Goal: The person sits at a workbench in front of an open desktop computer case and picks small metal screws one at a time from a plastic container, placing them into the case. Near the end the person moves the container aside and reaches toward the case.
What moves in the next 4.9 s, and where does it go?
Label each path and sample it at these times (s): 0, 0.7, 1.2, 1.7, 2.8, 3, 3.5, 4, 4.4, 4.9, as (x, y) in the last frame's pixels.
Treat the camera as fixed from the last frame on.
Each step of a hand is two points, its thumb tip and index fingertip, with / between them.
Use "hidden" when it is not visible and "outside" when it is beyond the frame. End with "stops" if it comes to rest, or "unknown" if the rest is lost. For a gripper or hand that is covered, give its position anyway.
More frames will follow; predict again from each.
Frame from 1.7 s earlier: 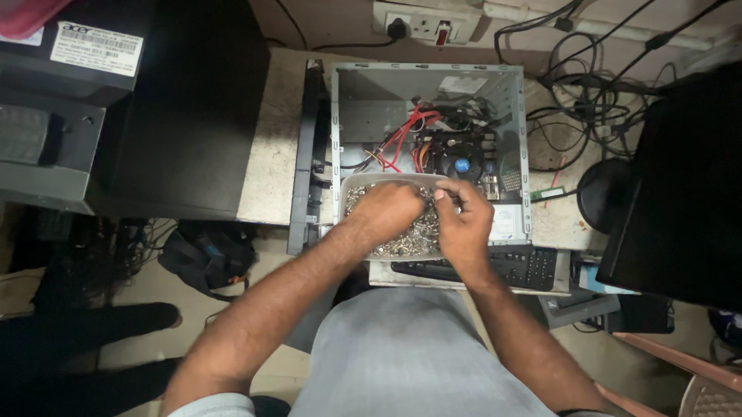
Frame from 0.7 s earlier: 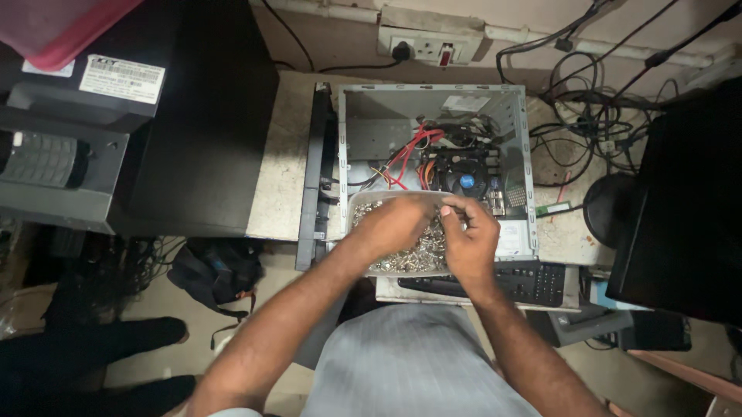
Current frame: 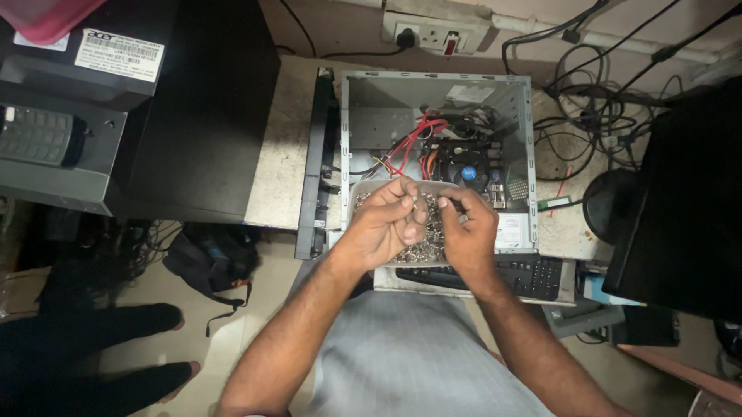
left hand: (408, 198)/(411, 196) (410, 227)/(422, 199) (425, 242)/(436, 227) (405, 224)/(409, 213) (434, 231)/(437, 217) (435, 244)/(441, 227) (407, 208)/(413, 201) (425, 230)/(432, 227) (424, 230)/(426, 228) (425, 227)/(422, 227)
right hand: (443, 200)/(443, 194) (463, 192)/(455, 186) (461, 188)/(454, 183) (440, 199)/(440, 193) (466, 189)/(460, 183) stops

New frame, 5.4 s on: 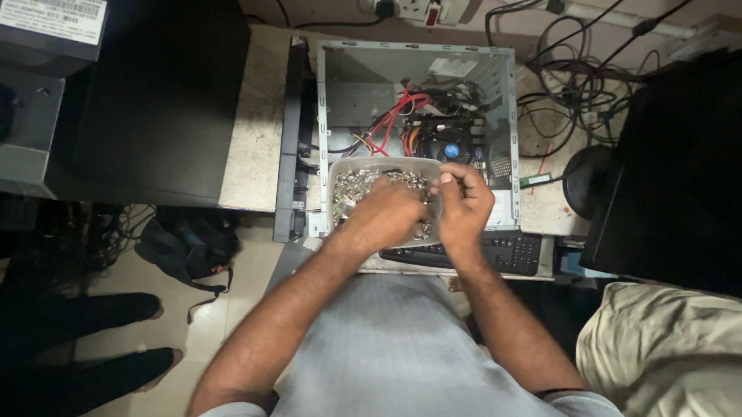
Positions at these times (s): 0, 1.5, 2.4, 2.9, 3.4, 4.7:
clear plastic container of screws: (386, 203) (387, 202) (394, 196) (392, 186) (389, 188) (382, 198)
left hand: (414, 225)/(420, 221) (407, 212)/(414, 211) (404, 214)/(403, 211) (410, 209)/(405, 200) (412, 195)/(411, 191) (397, 199)/(412, 189)
right hand: (445, 170)/(441, 162) (446, 173)/(442, 167) (448, 168)/(446, 163) (426, 166)/(424, 158) (431, 165)/(427, 157) (444, 166)/(448, 151)

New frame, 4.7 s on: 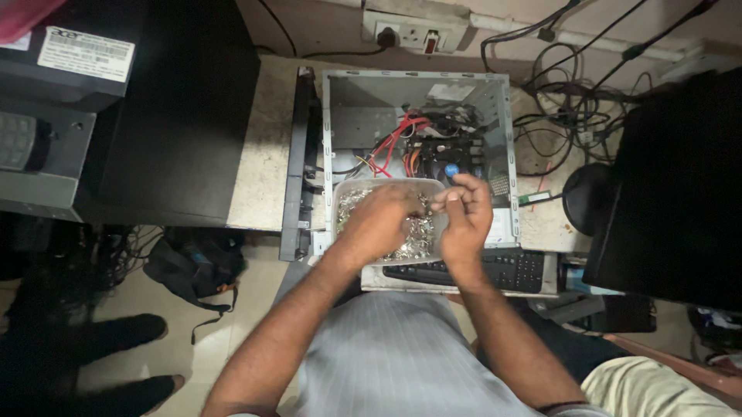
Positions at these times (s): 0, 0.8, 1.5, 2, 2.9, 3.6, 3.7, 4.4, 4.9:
left hand: (404, 222)/(420, 212) (391, 217)/(397, 215) (391, 219)/(397, 215) (416, 225)/(426, 218) (406, 229)/(413, 225) (419, 221)/(422, 216) (424, 217)/(426, 207) (415, 213)/(416, 212) (423, 229)/(423, 229)

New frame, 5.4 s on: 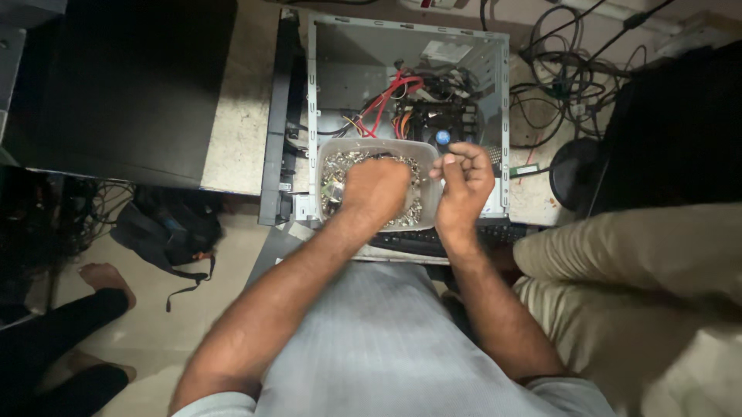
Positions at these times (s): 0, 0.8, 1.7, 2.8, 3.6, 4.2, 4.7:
left hand: (394, 190)/(394, 186) (375, 199)/(401, 184) (373, 171)/(394, 154) (378, 177)/(389, 167) (379, 162)/(387, 152) (374, 145)/(378, 137) (383, 155)/(384, 148)
right hand: (449, 148)/(455, 140) (447, 152)/(452, 145) (423, 161)/(424, 151) (394, 199)/(388, 197) (385, 210)/(386, 205) (392, 182)/(385, 174) (389, 178)/(400, 172)

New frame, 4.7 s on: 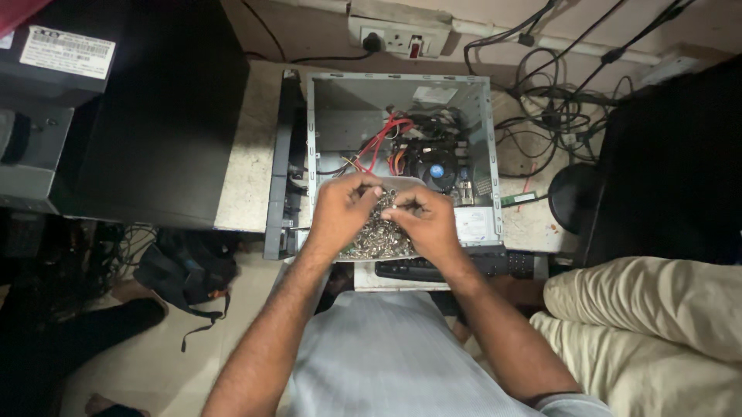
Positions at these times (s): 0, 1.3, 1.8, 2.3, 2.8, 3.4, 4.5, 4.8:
left hand: (377, 192)/(378, 185) (363, 172)/(365, 165) (373, 177)/(373, 169) (365, 168)/(368, 159) (354, 166)/(356, 159) (358, 168)/(360, 162) stops
right hand: (383, 212)/(393, 206) (387, 230)/(377, 226) (387, 228)/(378, 220) (376, 232)/(363, 215) (382, 230)/(370, 224) (381, 226)/(372, 201) (404, 204)/(385, 197) (399, 204)/(383, 194)

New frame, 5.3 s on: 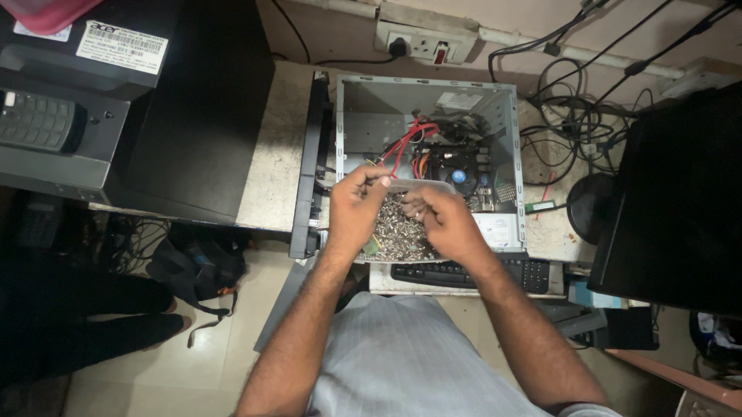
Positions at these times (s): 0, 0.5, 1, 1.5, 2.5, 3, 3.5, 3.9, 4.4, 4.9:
right hand: (424, 209)/(407, 200) (402, 237)/(390, 209) (403, 258)/(391, 236) (442, 232)/(415, 226) (427, 231)/(408, 225) (396, 228)/(388, 221) (390, 223)/(388, 217) (385, 220)/(384, 215) (384, 221)/(381, 210) (397, 217)/(396, 219)

